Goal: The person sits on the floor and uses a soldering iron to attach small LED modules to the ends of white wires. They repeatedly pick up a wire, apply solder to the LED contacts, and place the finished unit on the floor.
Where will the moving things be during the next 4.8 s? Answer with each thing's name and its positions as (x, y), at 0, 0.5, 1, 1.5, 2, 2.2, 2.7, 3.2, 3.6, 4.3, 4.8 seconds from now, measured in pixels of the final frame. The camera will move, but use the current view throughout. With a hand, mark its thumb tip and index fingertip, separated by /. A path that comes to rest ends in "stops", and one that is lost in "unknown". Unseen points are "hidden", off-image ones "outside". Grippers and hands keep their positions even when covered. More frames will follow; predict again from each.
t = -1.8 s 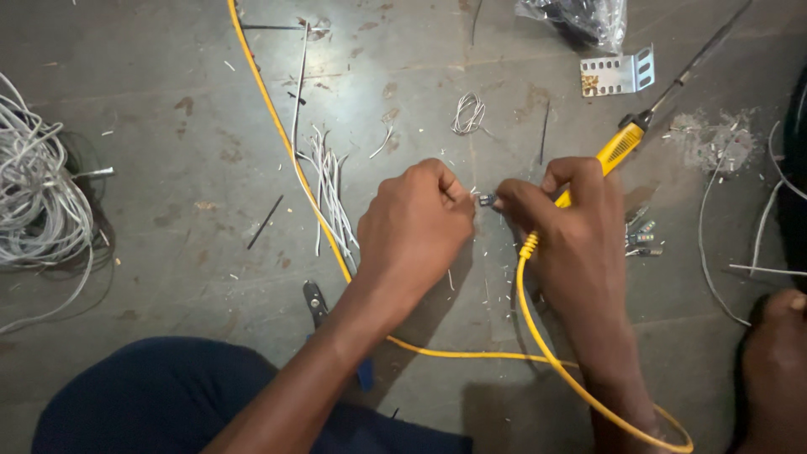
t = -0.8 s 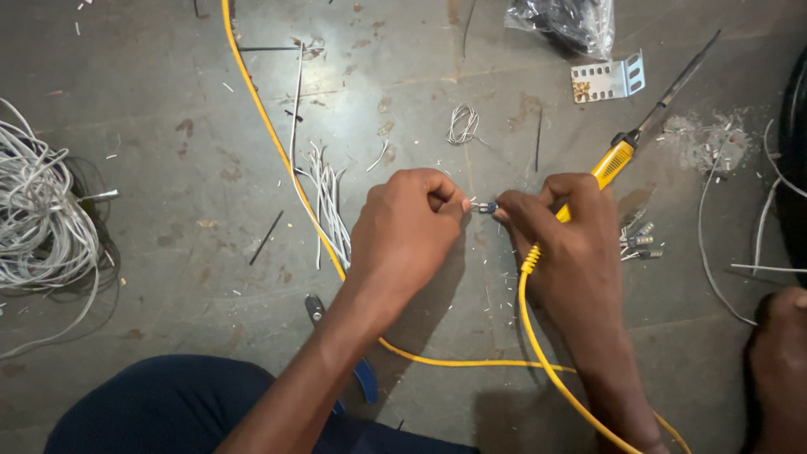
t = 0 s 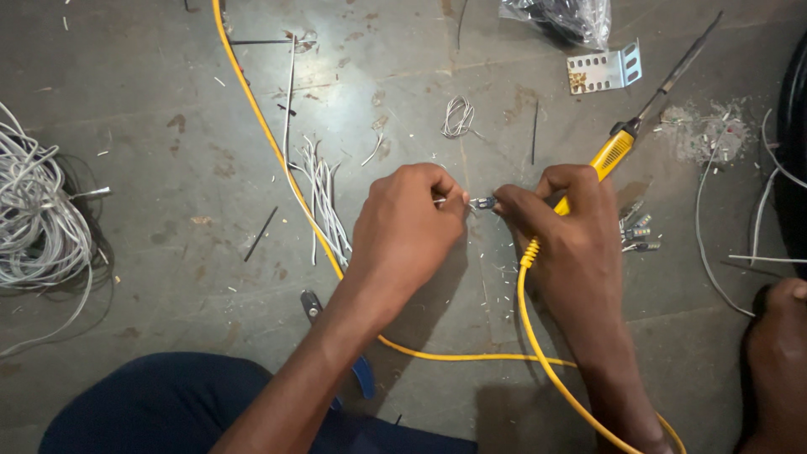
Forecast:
yellow soldering iron: (613, 151) (612, 151) (613, 149) (793, 212) (651, 175) (642, 176) (638, 174) (681, 190) (683, 233) (638, 242) (624, 241)
left hand: (462, 195)/(452, 201) (468, 195)/(450, 204) (469, 203)/(452, 209) (468, 206)/(449, 216) (461, 200)/(446, 208) (459, 200)/(443, 210) (461, 201)/(443, 211) (466, 205)/(448, 215) (469, 209)/(445, 210) (475, 212)/(449, 215) (474, 209)/(447, 218)
right hand: (499, 217)/(504, 194) (506, 223)/(505, 196) (517, 225)/(514, 197) (773, 255)/(745, 228) (717, 179)/(706, 184) (707, 168)/(696, 169) (701, 167)/(690, 165) (768, 190)/(722, 192) (759, 256)/(736, 215) (691, 257)/(705, 236) (666, 255)/(684, 236)

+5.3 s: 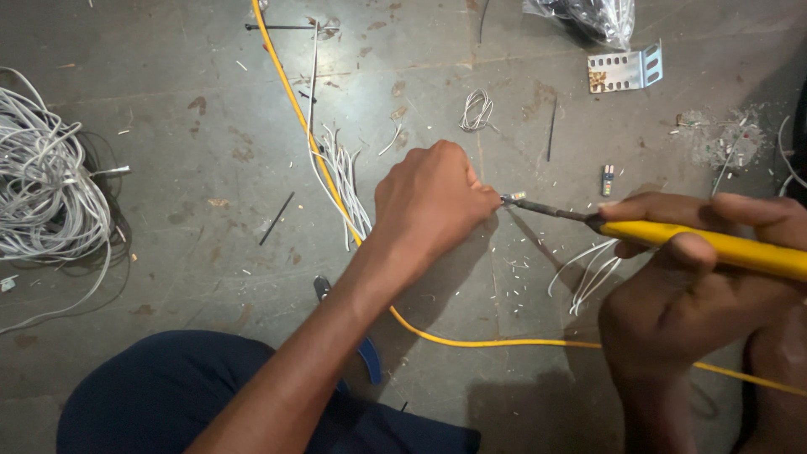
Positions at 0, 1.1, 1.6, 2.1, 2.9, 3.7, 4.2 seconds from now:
yellow soldering iron: (644, 232) (635, 235) (663, 242) (647, 184) (601, 165) outside outside
small LED module: (513, 198) (513, 198) (511, 202) (512, 201) (509, 197) (650, 242) (655, 253)
left hand: (493, 197)/(465, 204) (485, 195)/(458, 210) (487, 196)/(457, 210) (486, 194)/(458, 208) (497, 187)/(471, 190) (609, 224)/(590, 241) (612, 228)/(595, 243)
right hand: (687, 254)/(703, 232) (676, 252)/(641, 230) (714, 238)/(647, 233) (545, 221)/(557, 203) (521, 217)/(525, 194) (663, 254)/(698, 225) (664, 272)/(702, 247)

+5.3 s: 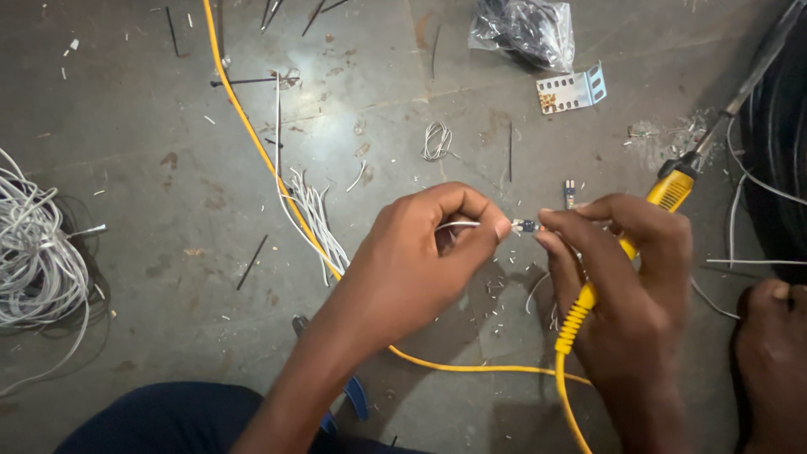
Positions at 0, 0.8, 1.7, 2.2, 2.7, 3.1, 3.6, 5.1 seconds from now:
yellow soldering iron: (668, 193) (578, 194) (689, 235) (678, 204) (617, 182) (609, 181) (678, 228) (608, 250)
small LED module: (528, 226) (485, 221) stops
left hand: (501, 229)/(496, 233) (473, 211)/(460, 215) stops
right hand: (544, 245)/(557, 218) (499, 238)/(508, 221) (636, 209)/(648, 193) (751, 235)/(708, 220) (673, 177)/(639, 177) (665, 169)/(630, 172) (745, 245)/(701, 228) (639, 250)/(643, 249)

